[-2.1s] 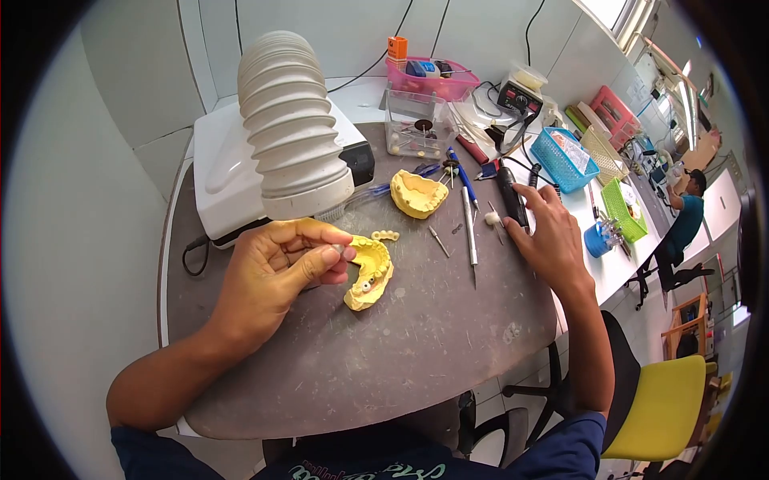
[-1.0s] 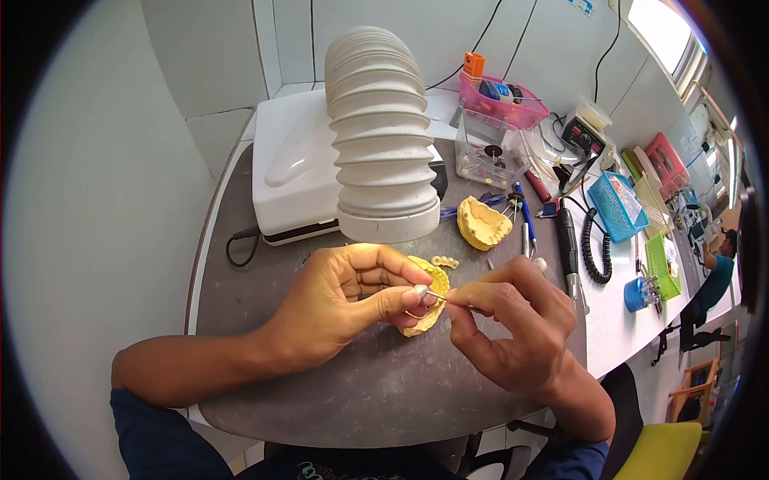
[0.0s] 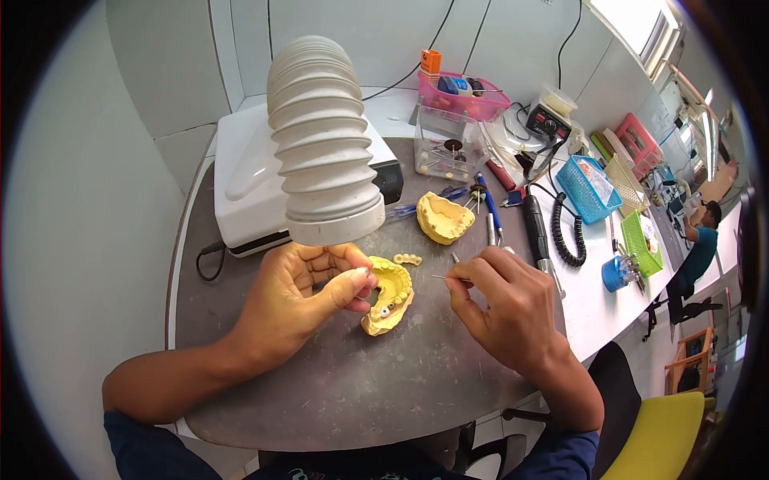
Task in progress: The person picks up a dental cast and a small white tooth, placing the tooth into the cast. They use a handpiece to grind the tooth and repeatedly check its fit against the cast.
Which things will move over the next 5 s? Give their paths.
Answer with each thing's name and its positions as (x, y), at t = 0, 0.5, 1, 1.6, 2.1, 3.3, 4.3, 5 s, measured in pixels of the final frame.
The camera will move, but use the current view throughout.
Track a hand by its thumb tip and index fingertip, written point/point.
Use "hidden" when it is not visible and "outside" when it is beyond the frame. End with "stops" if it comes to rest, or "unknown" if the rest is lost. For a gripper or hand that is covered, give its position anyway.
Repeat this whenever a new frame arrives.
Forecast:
small white tooth crown: (364, 271) (372, 271) (368, 266) (371, 267) (382, 279) (379, 284) stops
black and silver rotary handpiece: (536, 233) (536, 233) (541, 236) (531, 287) (501, 308) (500, 307) (503, 314) (492, 321)
short metal grinding bur: hidden (547, 305) (563, 299) (429, 231) (396, 281) (388, 288) stops
left hand: (365, 273)/(368, 265) (368, 268)/(379, 261) (365, 262)/(376, 254) (367, 265)/(377, 257) (371, 272)/(380, 263) (380, 287)/(381, 281) (379, 287)/(382, 280) (377, 290)/(376, 276)
right hand: (454, 283)/(465, 279) (532, 251)/(559, 275) (542, 247)/(557, 272) (448, 255)/(452, 231) (411, 302)/(424, 279) (403, 303)/(410, 279) (414, 312)/(419, 286) (402, 311)/(411, 287)

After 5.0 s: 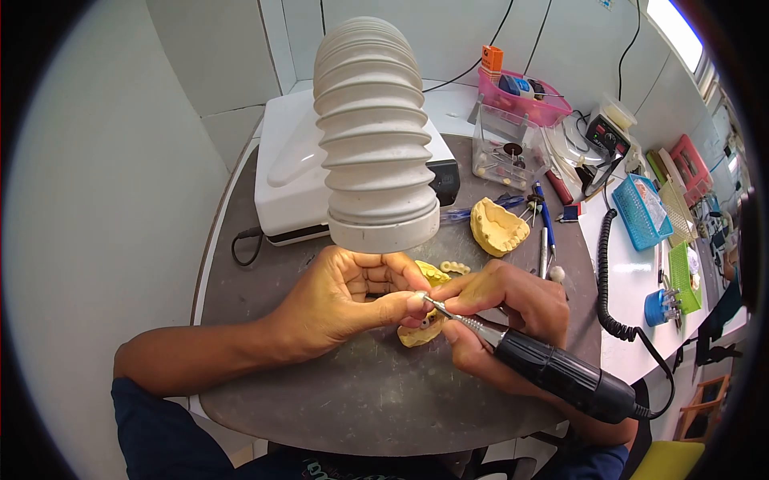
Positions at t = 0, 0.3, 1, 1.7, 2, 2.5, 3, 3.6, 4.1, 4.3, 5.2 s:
black and silver rotary handpiece: (538, 361) (554, 364) (545, 373) (545, 367) (549, 362) (548, 369) (545, 377) (544, 379) (547, 377) (542, 384) (554, 366)

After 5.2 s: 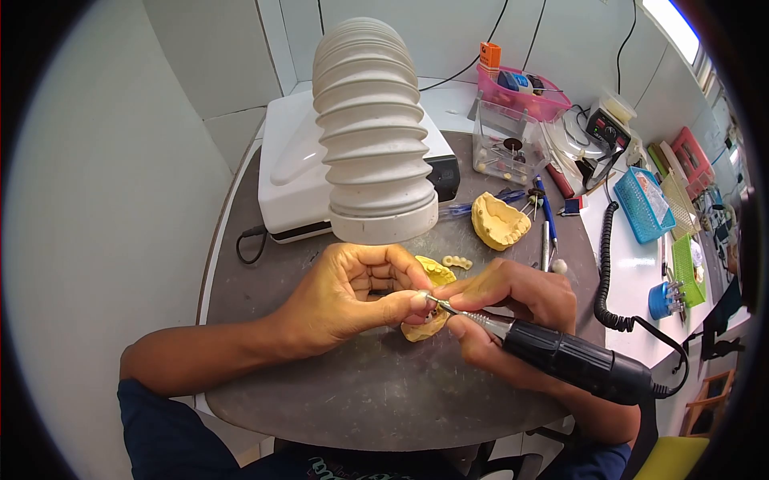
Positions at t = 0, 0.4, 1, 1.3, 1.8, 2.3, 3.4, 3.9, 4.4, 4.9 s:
small white tooth crown: (425, 296) (426, 293) (430, 299) (425, 297) (418, 292) (416, 272) (432, 303) (423, 282) (414, 302) (391, 290)
black and silver rotary handpiece: (553, 352) (552, 353) (653, 264) (601, 273) (578, 255) (578, 255) (578, 255) (578, 255) (578, 255) (588, 268)
slender fine-tipped metal bur: hidden hidden (566, 283) (566, 283) hidden hidden (532, 314) (490, 290) (489, 320) (476, 316)
short metal grinding bur: (433, 299) (432, 296) (607, 323) (599, 362) (580, 348) (580, 348) hidden hidden hidden (584, 336)
small white ball: (559, 265) (559, 265) (559, 265) (559, 265) hidden hidden (565, 323) (566, 318) (566, 314) (566, 311)
left hand: (423, 300)/(421, 286) (422, 296)/(422, 280) (421, 307)/(426, 290) (417, 401)/(436, 389) (419, 301)/(416, 285) (419, 275)/(425, 260) (424, 311)/(427, 291) (419, 287)/(423, 275) (400, 299)/(401, 286) (388, 303)/(388, 284)
right hand: (447, 325)/(459, 299) (449, 321)/(460, 296) (629, 249)/(623, 273) (586, 290)/(598, 258) (567, 258)/(570, 252) (559, 254)/(560, 251) (525, 312)/(530, 299) (504, 297)/(508, 290) (522, 308)/(537, 302) (601, 291)/(583, 276)

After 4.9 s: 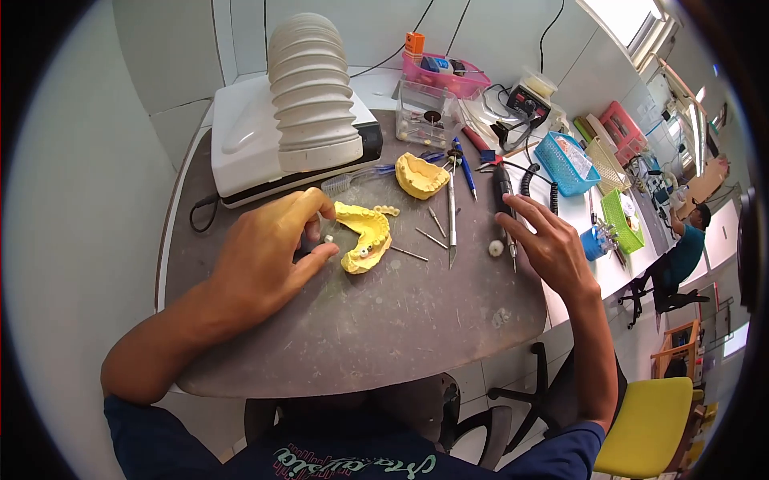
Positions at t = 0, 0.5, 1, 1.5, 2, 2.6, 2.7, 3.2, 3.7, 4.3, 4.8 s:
black and silver rotary handpiece: (506, 204) (633, 291) (527, 310) (507, 284) (505, 288) (512, 308) (513, 307) (516, 309) (512, 299) (506, 295) (503, 294)
slender fine-tipped metal bur: (408, 253) (408, 253) (408, 253) (408, 253) (408, 253) (487, 194) (497, 204) (508, 226) (499, 216) (485, 219) (484, 217)
short metal grinding bur: (515, 266) (705, 309) (529, 233) (475, 203) (471, 166) hidden hidden hidden hidden hidden hidden
left hand: (328, 243)/(326, 225) (481, 399)/(496, 365) (538, 342)/(534, 324) (536, 305)/(525, 304) (534, 320)/(522, 307) (534, 351)/(524, 332) (534, 349)/(523, 331) (534, 350)/(522, 335) (532, 344)/(521, 328) (531, 334)/(522, 329) (532, 329)/(519, 326)
right hand: (526, 229)/(505, 215) (642, 306)/(644, 243) (538, 296)/(514, 284) (493, 245)/(499, 229) (470, 173)/(484, 174) (467, 197)/(463, 182) (490, 180)/(486, 165) (506, 197)/(499, 175) (494, 204)/(496, 191) (482, 206)/(480, 199) (486, 186)/(484, 190)

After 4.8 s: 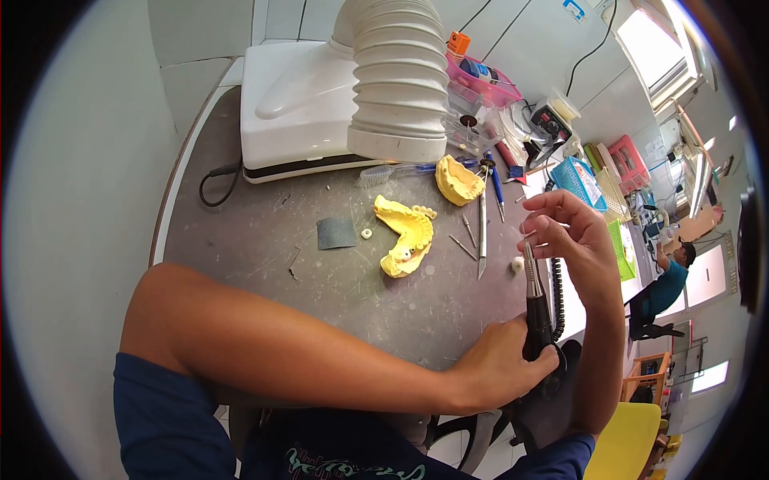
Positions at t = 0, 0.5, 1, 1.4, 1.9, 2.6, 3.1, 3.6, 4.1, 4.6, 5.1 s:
small white tooth crown: (367, 234) (367, 234) (367, 234) (367, 234) (367, 233) (449, 240) (437, 234) (438, 229) (438, 233) (428, 215) (429, 216)
black and silver rotary handpiece: (537, 312) (539, 303) (551, 336) (542, 394) (560, 223) (549, 252) (538, 259) (529, 266) (535, 259) (543, 259) (550, 274)
slender fine-tipped metal bur: (526, 236) (529, 230) (508, 221) (487, 213) (455, 201) (483, 186) (471, 189) (466, 178) (463, 179) (470, 178) (461, 212)
left hand: (554, 346)/(537, 341) (553, 339)/(537, 330) (552, 348)/(562, 321) (537, 374)/(571, 347) (365, 238)/(374, 216) (448, 235)/(454, 226) (437, 228)/(440, 217) (436, 217)/(431, 201) (442, 228)/(437, 213) (432, 212)/(432, 197) (426, 206)/(432, 196)
right hand: (537, 209)/(529, 210) (526, 298)/(550, 301) (620, 413)/(549, 383) (511, 428)/(483, 433) (488, 202)/(494, 203) (480, 207)/(474, 204) (456, 218)/(464, 208) (447, 227)/(467, 211) (451, 227)/(467, 213) (469, 215)/(464, 198) (476, 240)/(476, 214)

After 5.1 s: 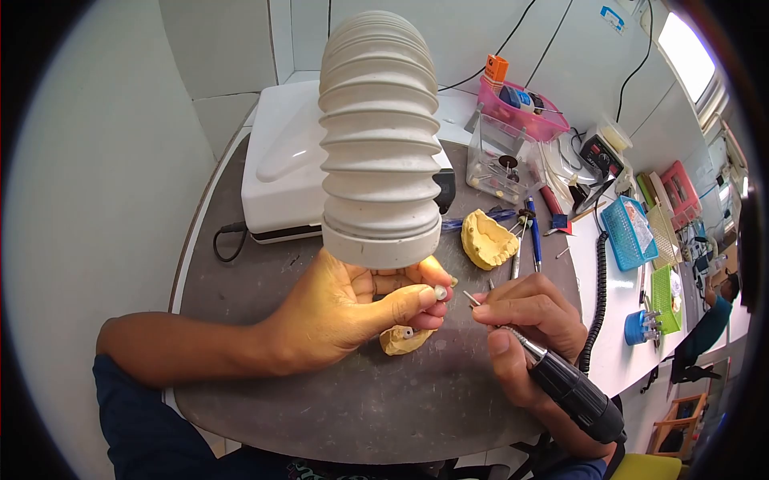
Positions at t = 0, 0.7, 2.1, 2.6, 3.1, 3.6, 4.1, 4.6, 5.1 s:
small white tooth crown: (440, 293) (442, 295) (441, 309) (440, 308) (440, 308) (439, 305) (439, 301) (444, 312) (442, 311)
black and silver rotary handpiece: (560, 382) (554, 383) (566, 366) (558, 376) (549, 385) (556, 380) (565, 366) (565, 370) (554, 389)
slender fine-tipped metal bur: (471, 298) (459, 307) (456, 318) (457, 313) (456, 312) (472, 305) (485, 291) (487, 295) (474, 311)
left hand: (427, 292)/(440, 275) (435, 291)/(444, 279) (431, 306)/(438, 298) (432, 306)/(437, 294) (430, 309)/(437, 292) (431, 305)/(440, 287) (430, 297)/(446, 284) (436, 308)/(447, 297) (430, 303)/(443, 292)
right hand: (483, 331)/(486, 303) (467, 348)/(501, 322) (477, 337)/(499, 319) (474, 342)/(498, 321) (464, 345)/(497, 324) (483, 346)/(515, 321) (504, 323)/(526, 299) (499, 328)/(529, 304) (480, 347)/(515, 320)

